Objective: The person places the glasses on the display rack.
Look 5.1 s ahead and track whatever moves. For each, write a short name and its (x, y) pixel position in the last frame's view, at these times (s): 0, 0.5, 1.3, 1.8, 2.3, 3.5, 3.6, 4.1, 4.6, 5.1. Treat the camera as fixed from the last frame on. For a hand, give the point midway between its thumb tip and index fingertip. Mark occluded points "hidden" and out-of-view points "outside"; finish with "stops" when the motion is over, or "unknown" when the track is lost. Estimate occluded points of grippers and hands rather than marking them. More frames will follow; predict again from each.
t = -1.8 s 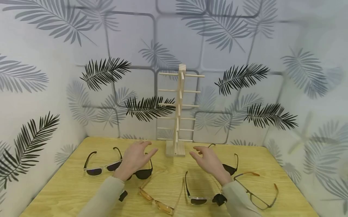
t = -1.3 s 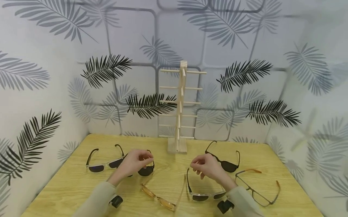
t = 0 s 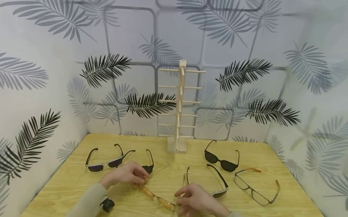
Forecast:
amber-tinted glasses: (156, 197) (158, 191) (163, 177) (168, 171) (172, 164) (175, 152) (175, 151) (176, 147) stops
left hand: (150, 173) (149, 168) (151, 159) (155, 156) (158, 150) (163, 140) (163, 139) (164, 136) stops
right hand: (176, 192) (178, 183) (183, 165) (186, 158) (189, 153) (191, 143) (191, 142) (191, 139) stops

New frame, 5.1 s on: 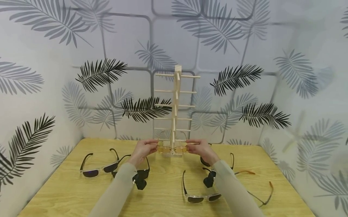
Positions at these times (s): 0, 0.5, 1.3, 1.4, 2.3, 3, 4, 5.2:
clear-framed sunglasses with black arms: (206, 197) (206, 197) (206, 197) (206, 197) (206, 197) (206, 197) (206, 198) (196, 192)
left hand: (160, 140) (159, 140) (159, 140) (158, 139) (163, 144) (174, 158) (186, 178) (179, 173)
right hand: (187, 140) (186, 142) (188, 142) (188, 142) (196, 150) (208, 165) (213, 172) (207, 169)

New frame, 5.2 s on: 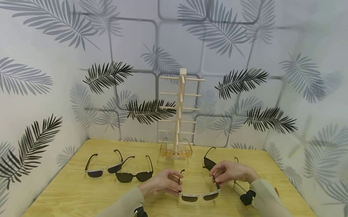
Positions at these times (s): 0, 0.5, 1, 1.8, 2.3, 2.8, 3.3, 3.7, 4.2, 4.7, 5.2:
clear-framed sunglasses with black arms: (200, 196) (201, 193) (201, 187) (198, 178) (196, 173) (187, 164) (182, 156) (180, 152) (178, 146) (178, 143) (177, 143)
left hand: (183, 176) (183, 173) (183, 168) (180, 160) (179, 154) (172, 147) (167, 142) (165, 138) (164, 135) (164, 132) (165, 132)
right hand: (211, 172) (210, 169) (212, 166) (210, 157) (209, 155) (202, 149) (198, 143) (196, 140) (195, 135) stops

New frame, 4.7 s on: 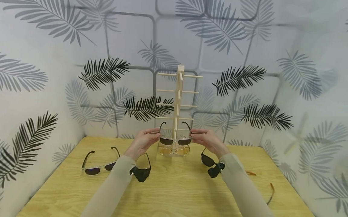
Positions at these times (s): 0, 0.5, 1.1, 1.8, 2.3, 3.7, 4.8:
left hand: (162, 129) (163, 130) (162, 130) (159, 130) (153, 140) (124, 156) (126, 159)
right hand: (191, 131) (190, 131) (190, 132) (193, 132) (187, 140) (158, 160) (154, 161)

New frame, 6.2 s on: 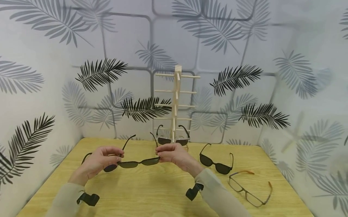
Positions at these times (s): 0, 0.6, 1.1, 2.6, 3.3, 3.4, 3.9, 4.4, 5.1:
black sunglasses: (139, 163) (150, 157) (157, 149) (172, 137) (173, 132) (173, 131) stops
left hand: (128, 152) (136, 146) (143, 138) (157, 125) (160, 121) stops
right hand: (160, 148) (168, 142) (176, 137) (188, 127) (189, 122) (189, 121) (189, 120) (189, 120) (192, 120)

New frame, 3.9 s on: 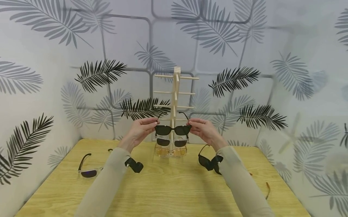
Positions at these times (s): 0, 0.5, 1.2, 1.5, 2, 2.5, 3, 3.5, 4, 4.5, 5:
left hand: (160, 120) (159, 120) (159, 120) (158, 120) (154, 125) (149, 132) (137, 138) (122, 145) (108, 150) (102, 156) (96, 158)
right hand: (188, 120) (188, 120) (191, 120) (192, 123) (191, 128) (188, 135) (178, 144) (162, 155) (149, 160) (142, 159) (132, 161)

